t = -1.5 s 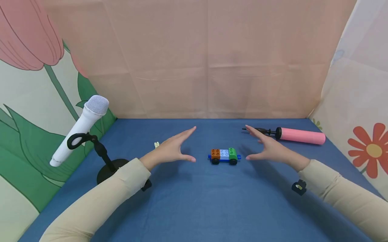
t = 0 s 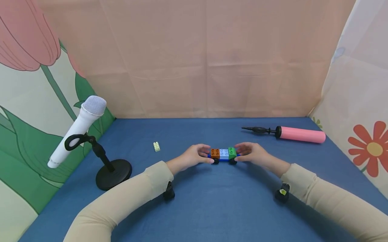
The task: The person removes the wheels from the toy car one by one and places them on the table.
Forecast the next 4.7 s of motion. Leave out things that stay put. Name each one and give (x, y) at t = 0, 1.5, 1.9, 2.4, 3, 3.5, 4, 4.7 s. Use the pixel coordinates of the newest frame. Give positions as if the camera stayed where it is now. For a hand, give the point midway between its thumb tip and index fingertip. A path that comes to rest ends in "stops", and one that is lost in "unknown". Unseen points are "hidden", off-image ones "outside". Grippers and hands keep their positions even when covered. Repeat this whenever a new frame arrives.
colorful toy block car: (224, 155) (219, 140) (216, 136) (213, 134) (209, 134) (207, 134) stops
black toy wheel: (233, 162) (229, 148) (227, 143) (226, 139) (222, 139) (220, 135) (215, 127) (216, 129)
black toy wheel: (215, 162) (209, 148) (206, 145) (205, 143) (201, 146) (201, 147) (203, 143) (204, 147)
left hand: (210, 154) (205, 139) (202, 135) (207, 130) (212, 133) (209, 131) (205, 128) (206, 131)
right hand: (232, 153) (228, 140) (226, 135) (223, 130) (219, 130) (219, 127) (219, 126) (213, 128)

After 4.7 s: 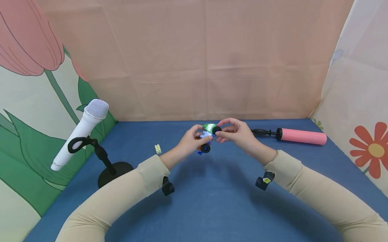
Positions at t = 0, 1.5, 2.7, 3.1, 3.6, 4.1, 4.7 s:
colorful toy block car: (207, 135) (206, 139) (202, 140) (199, 141) (196, 143) stops
black toy wheel: (206, 149) (204, 151) (202, 153) (199, 154) (196, 156) stops
left hand: (207, 133) (208, 136) (204, 138) (200, 138) (197, 140) stops

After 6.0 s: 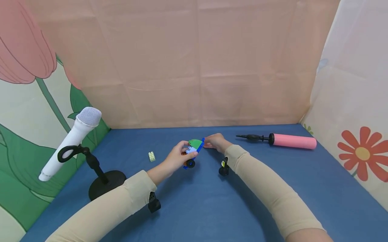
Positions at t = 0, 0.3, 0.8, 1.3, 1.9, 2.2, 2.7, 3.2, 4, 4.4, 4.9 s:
colorful toy block car: (192, 150) (192, 149) (192, 144) (190, 139) (191, 139) (192, 139) (192, 140) (193, 142) stops
black toy wheel: (190, 163) (191, 162) (192, 157) (190, 151) (191, 151) (192, 152) (192, 152) (194, 153) (193, 154) (194, 154) (192, 157)
left hand: (192, 148) (192, 146) (192, 142) (190, 137) (190, 137) (191, 138) (191, 138) (193, 140) stops
right hand: (202, 140) (202, 139) (204, 136) (200, 142) (194, 150) (192, 152) (190, 152) (192, 156) (191, 157) (192, 157) (189, 159)

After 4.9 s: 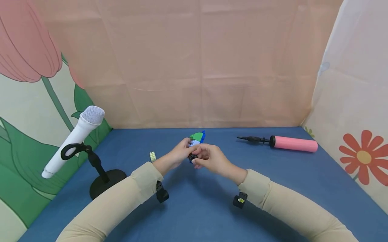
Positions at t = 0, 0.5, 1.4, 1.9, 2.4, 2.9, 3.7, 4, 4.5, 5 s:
black toy wheel: (193, 157) (201, 149) (209, 141) (208, 140) (209, 141) (209, 143) stops
left hand: (194, 143) (192, 143) (192, 145) (191, 145) (191, 145) (192, 144) (193, 145) (195, 145) (196, 146) (201, 151)
right hand: (190, 159) (200, 148) (208, 140) (208, 139) (210, 140) (212, 142) (211, 139) (210, 133) (203, 133) (202, 142)

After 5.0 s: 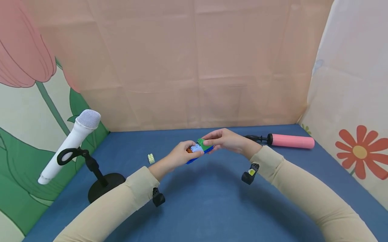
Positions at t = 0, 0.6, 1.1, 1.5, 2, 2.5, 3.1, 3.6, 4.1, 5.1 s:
colorful toy block car: (198, 149) (197, 147) (201, 134) (201, 130) (196, 137) (196, 141) (198, 143) (197, 144) (195, 145) (193, 147)
black toy wheel: hidden hidden hidden hidden (193, 128) (195, 129) (202, 132) (206, 135) (204, 137) (203, 141)
left hand: (199, 151) (199, 149) (190, 136) (195, 136) (190, 134) (191, 136) (195, 137) (194, 137) (197, 140) (196, 141)
right hand: (200, 142) (200, 141) (205, 131) (206, 130) (200, 143) (199, 142) (204, 131) (202, 133) (200, 135) (198, 142)

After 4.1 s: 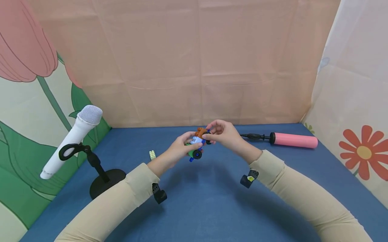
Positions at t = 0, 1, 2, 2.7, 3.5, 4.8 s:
black toy wheel: (206, 135) (205, 139) (205, 139) (205, 139) (206, 134) (216, 135)
right hand: (202, 133) (199, 139) (199, 140) (199, 139) (202, 132) (216, 133)

